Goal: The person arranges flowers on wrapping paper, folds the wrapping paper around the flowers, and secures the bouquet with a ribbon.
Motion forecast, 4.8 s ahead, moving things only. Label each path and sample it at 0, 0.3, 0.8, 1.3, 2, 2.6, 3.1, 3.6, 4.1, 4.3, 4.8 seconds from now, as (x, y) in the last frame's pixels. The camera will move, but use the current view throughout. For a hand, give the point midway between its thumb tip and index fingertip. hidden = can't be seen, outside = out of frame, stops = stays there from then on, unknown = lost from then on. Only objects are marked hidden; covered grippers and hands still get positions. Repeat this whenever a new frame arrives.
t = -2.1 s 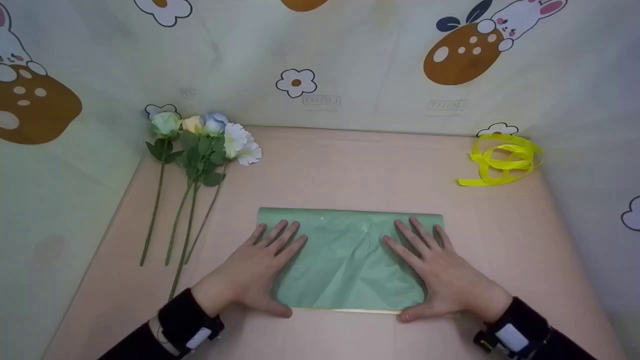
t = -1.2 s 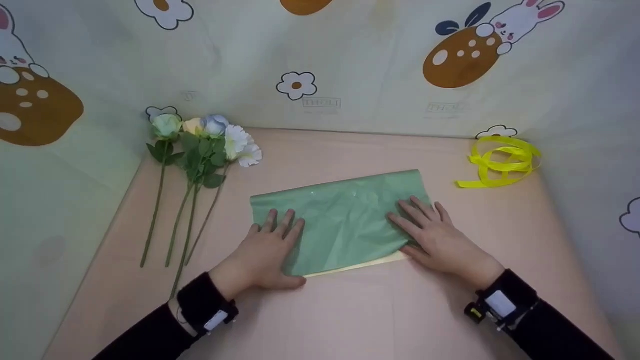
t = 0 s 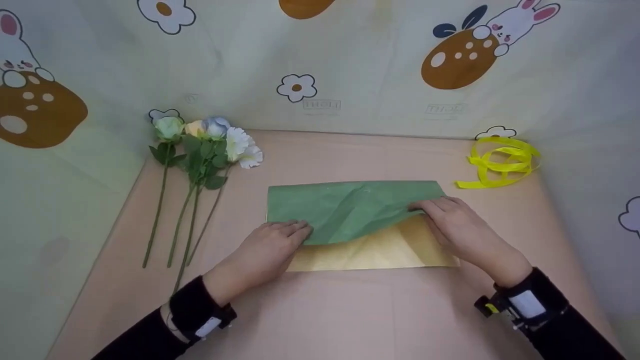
green and cream wrapping paper: (358, 226) (358, 244) (343, 229) (344, 234) (357, 251) (357, 262) stops
left hand: (300, 240) (298, 232) (267, 179) (242, 199) (256, 211) (291, 256) (291, 273) (291, 274) (286, 259) stops
right hand: (415, 216) (425, 205) (418, 212) (389, 246) (404, 272) (408, 272) (408, 284) (406, 280) (402, 278) (403, 278) (410, 267)

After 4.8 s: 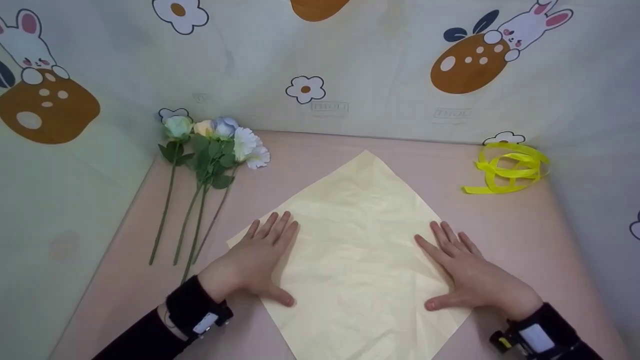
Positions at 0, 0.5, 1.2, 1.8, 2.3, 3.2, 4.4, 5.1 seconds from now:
white artificial flower: (228, 188) (228, 188) (228, 188) (228, 188) (228, 188) (242, 177) (247, 180) (334, 170)
left hand: (291, 263) (289, 269) (286, 269) (285, 267) (239, 195) (211, 216) (232, 216) (317, 212)

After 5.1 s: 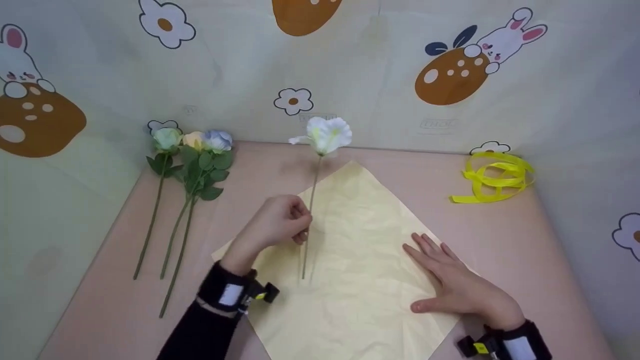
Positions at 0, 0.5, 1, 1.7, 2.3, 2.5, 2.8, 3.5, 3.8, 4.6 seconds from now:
white artificial flower: (316, 181) (355, 183) (357, 185) (349, 176) (356, 186) stops
blue artificial rose: (194, 190) (194, 190) (194, 190) (194, 190) (194, 190) (194, 190) (194, 190) (194, 190) (200, 186) (208, 182)
left hand: (305, 223) (347, 216) (347, 217) (342, 211) (350, 220) (351, 219) (351, 216) (215, 189) (190, 197) (194, 204)

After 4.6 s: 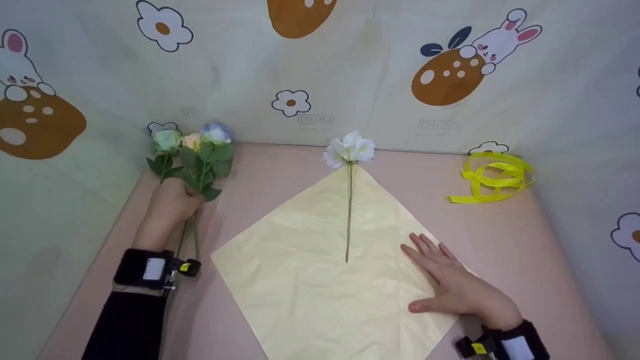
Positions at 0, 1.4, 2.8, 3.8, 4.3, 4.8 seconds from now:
blue artificial rose: (202, 184) (365, 189) (356, 195) stops
peach artificial rose: (192, 175) (192, 175) (192, 175) (192, 175) (188, 200) (189, 201)
left hand: (193, 205) (350, 210) (352, 210) (212, 195) (187, 200) (189, 209)

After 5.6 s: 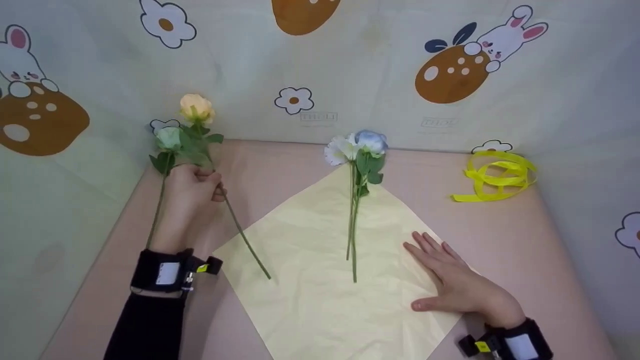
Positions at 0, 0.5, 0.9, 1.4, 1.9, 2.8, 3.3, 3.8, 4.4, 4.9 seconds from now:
peach artificial rose: (215, 172) (308, 186) (337, 191) (344, 203) (346, 207) (342, 207) (338, 202) (342, 207) stops
left hand: (217, 180) (304, 188) (337, 193) (344, 203) (344, 210) (339, 217) (332, 209) (340, 216) (337, 215) (321, 205)

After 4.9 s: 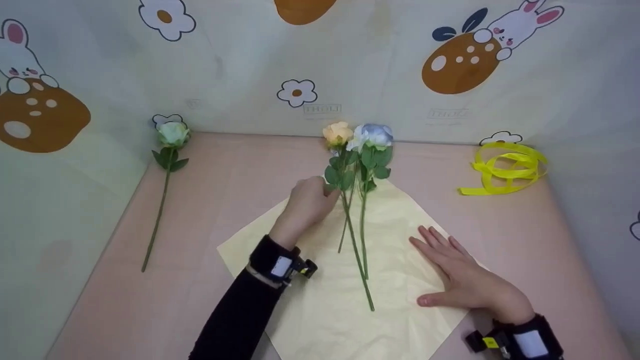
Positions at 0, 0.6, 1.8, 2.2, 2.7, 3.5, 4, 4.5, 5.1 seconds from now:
green artificial rose: (166, 186) (166, 181) (315, 174) (353, 182) (361, 181) (358, 182) stops
left hand: (325, 200) (168, 195) (311, 198) (346, 206) (355, 206) (356, 210) (354, 212) (333, 223) (289, 297)
right hand: (411, 271) (410, 270) (410, 270) (410, 270) (410, 270) (410, 269) (410, 269) (410, 270) (410, 318)

